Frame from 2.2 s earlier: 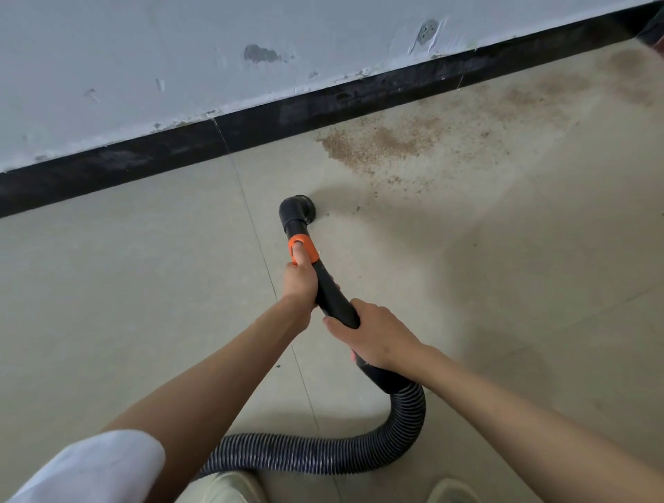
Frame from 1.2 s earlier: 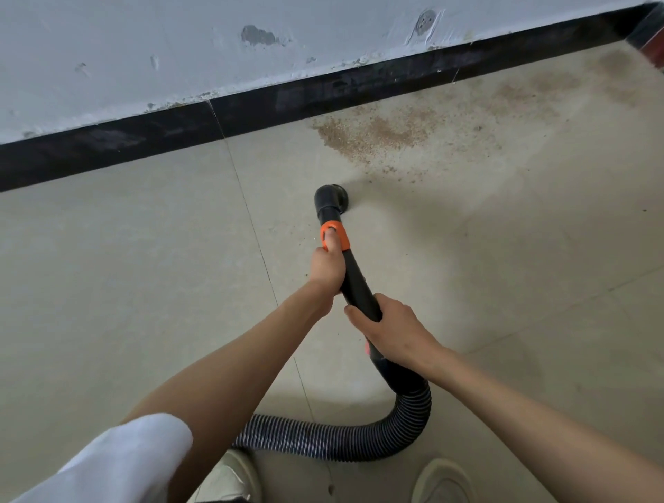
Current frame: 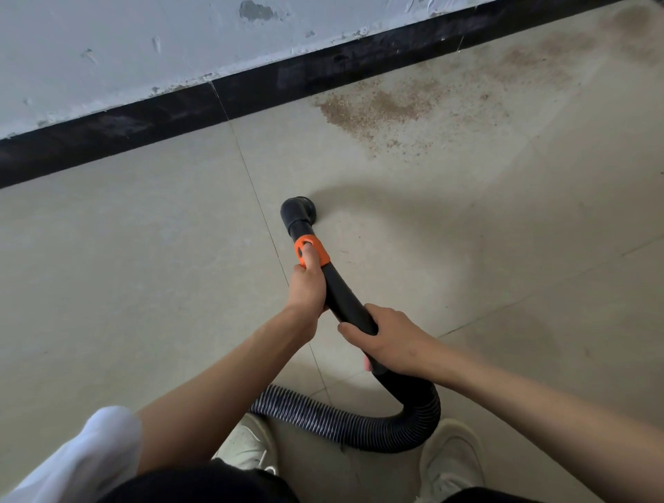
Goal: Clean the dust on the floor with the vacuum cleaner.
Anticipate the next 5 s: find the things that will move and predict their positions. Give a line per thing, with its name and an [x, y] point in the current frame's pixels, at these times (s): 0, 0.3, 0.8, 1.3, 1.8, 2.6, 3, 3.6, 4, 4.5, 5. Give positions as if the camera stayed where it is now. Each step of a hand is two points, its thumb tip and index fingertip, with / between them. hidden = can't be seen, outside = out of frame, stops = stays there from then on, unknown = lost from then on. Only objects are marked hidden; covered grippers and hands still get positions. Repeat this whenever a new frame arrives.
black vacuum hose wand with orange collar: [337, 292] [339, 320] [354, 330] [357, 344] [390, 363] [395, 295] [399, 349] [407, 359] [441, 303] [383, 236] [375, 194]
left hand: [308, 244]/[328, 268] [314, 267]/[328, 292] [338, 272]/[348, 298] [341, 290]/[346, 309] [385, 307]/[382, 322] [390, 243]/[390, 261] [398, 292]/[393, 310] [416, 303]/[414, 322] [453, 252]/[450, 274] [379, 182]/[382, 205] [364, 145]/[374, 163]
right hand: [336, 325]/[355, 334] [335, 362]/[355, 371] [370, 251]/[370, 273] [317, 264]/[319, 278] [366, 278]/[363, 295] [367, 222]/[361, 235] [375, 267]/[369, 282] [397, 274]/[393, 283] [439, 228]/[433, 236] [373, 265]/[373, 282] [368, 215]/[380, 222]

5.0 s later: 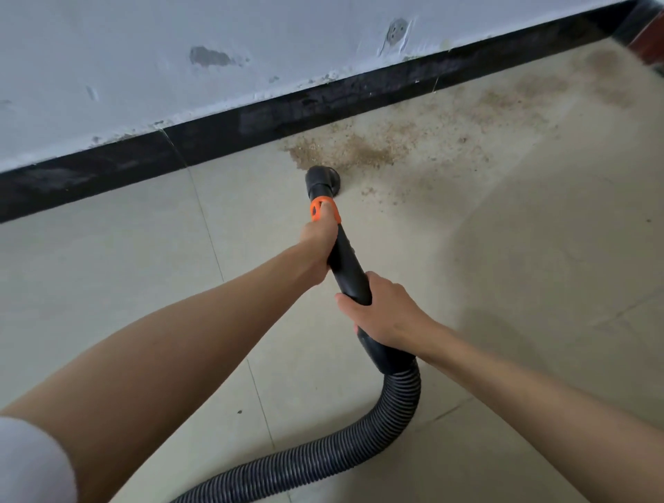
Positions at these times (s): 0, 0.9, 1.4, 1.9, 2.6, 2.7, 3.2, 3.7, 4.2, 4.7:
black vacuum hose wand with orange collar: [345, 264] [314, 213] [281, 233] [323, 226] [318, 246] [329, 245] [313, 249] [348, 256] [327, 283] [354, 282]
left hand: [332, 207]/[344, 227] [290, 165]/[306, 191] [249, 187]/[262, 207] [302, 172]/[309, 197] [298, 191]/[308, 218] [309, 189]/[319, 215] [286, 196]/[297, 220] [334, 197]/[340, 225] [309, 224]/[317, 250] [348, 219]/[351, 247]
right hand: [336, 294]/[351, 299] [309, 236]/[326, 239] [276, 256]/[294, 258] [312, 248]/[327, 252] [311, 268]/[328, 273] [321, 267]/[336, 272] [307, 272]/[326, 276] [338, 280]/[354, 286] [319, 311]/[342, 315] [341, 307]/[364, 314]

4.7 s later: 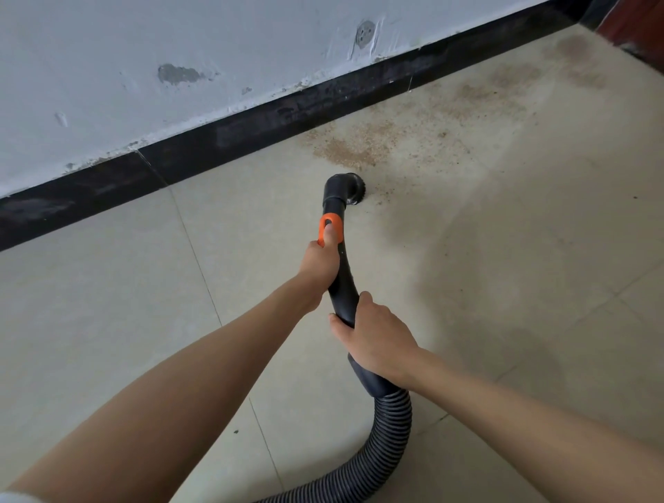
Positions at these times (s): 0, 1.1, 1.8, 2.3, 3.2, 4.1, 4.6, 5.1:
black vacuum hose wand with orange collar: [342, 285] [331, 329] [379, 290] [327, 265] hidden hidden hidden hidden
left hand: [330, 221]/[337, 251] [302, 267]/[311, 289] [376, 223]/[376, 252] [316, 202]/[321, 232] unknown
right hand: [330, 312]/[354, 317] [319, 364]/[348, 365] [363, 311]/[384, 320] [310, 288]/[329, 300] unknown

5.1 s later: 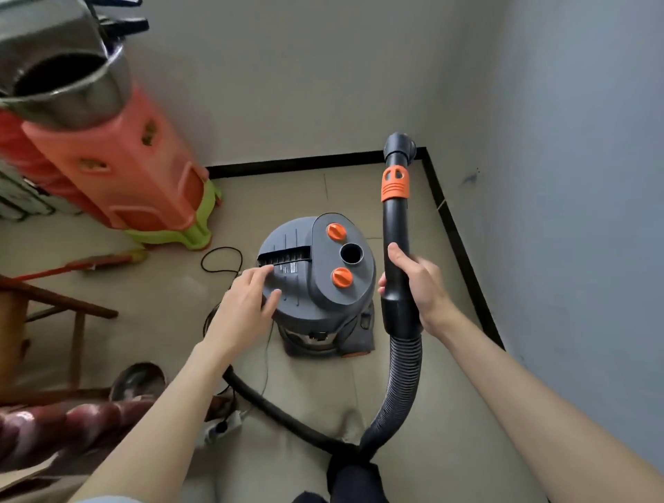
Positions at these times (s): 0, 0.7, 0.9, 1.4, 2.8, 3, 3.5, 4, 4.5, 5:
black vacuum hose wand with orange collar: [396, 233] [348, 237] [361, 249] [395, 280] outside outside outside outside outside hidden
grey canister vacuum cleaner with orange knobs: [316, 278] [312, 277] [317, 278] [362, 300] [535, 456] [550, 487] outside outside outside outside
left hand: [276, 290]/[269, 265] [305, 261]/[299, 249] [312, 260]/[306, 251] [355, 288]/[354, 271] [580, 480]/[579, 452] outside/[600, 489] outside outside outside unknown
right hand: [386, 246]/[385, 269] [344, 249]/[345, 262] [356, 261]/[356, 274] [390, 292]/[385, 303] outside outside outside outside outside unknown

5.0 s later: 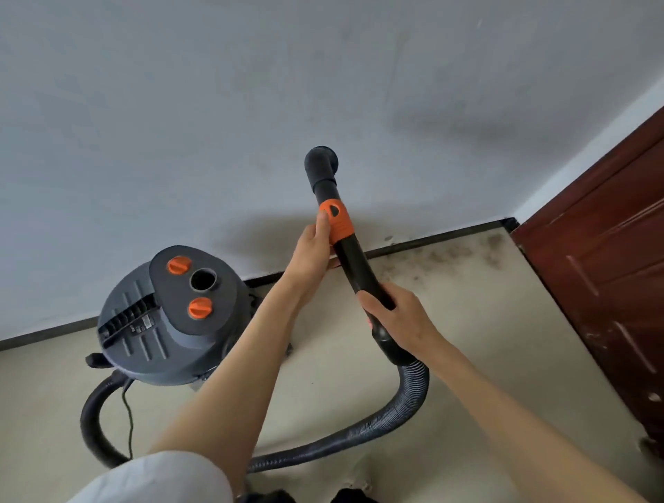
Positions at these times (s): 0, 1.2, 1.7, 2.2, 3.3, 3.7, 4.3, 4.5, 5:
black vacuum hose wand with orange collar: [353, 261] [387, 276] [376, 292] [386, 292] [390, 300] [401, 295] [399, 291] [407, 290] [386, 304]
left hand: [330, 210]/[344, 227] [370, 263]/[379, 272] [362, 284]/[369, 288] [374, 282]/[381, 287] [377, 289]/[383, 295] [386, 282]/[393, 287] [384, 278]/[388, 283] [395, 275]/[400, 282] [369, 293]/[374, 297]
right hand: [357, 294]/[365, 308] [396, 283]/[403, 287] [384, 298]/[389, 298] [393, 299]/[399, 300] [395, 307]/[401, 308] [403, 301]/[412, 304] [401, 297]/[407, 300] [409, 296]/[416, 300] [393, 311]/[398, 311]

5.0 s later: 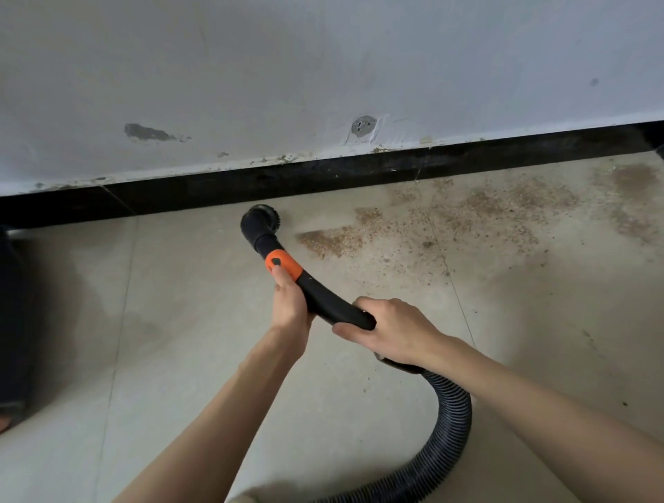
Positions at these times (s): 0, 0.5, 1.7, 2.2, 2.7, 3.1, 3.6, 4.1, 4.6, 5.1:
black vacuum hose wand with orange collar: [322, 299] [347, 314] [384, 326] [401, 356] [395, 279] [404, 311] [401, 367] [423, 394] [437, 364] [416, 273]
left hand: [278, 261]/[304, 274] [313, 270]/[335, 288] [352, 279]/[368, 297] [366, 304]/[380, 317] [372, 236]/[383, 256] [377, 264]/[390, 284] [370, 309]/[386, 326] [387, 329]/[406, 348] [404, 306]/[424, 328] [392, 227]/[408, 248]
right hand: [332, 323]/[354, 325] [364, 344]/[386, 354] [400, 356]/[424, 378] [420, 390]/[452, 413] [406, 301]/[422, 328] [417, 340]/[440, 367] [420, 402]/[453, 431] [441, 433]/[474, 470] [449, 396]/[472, 428] [424, 294]/[446, 321]

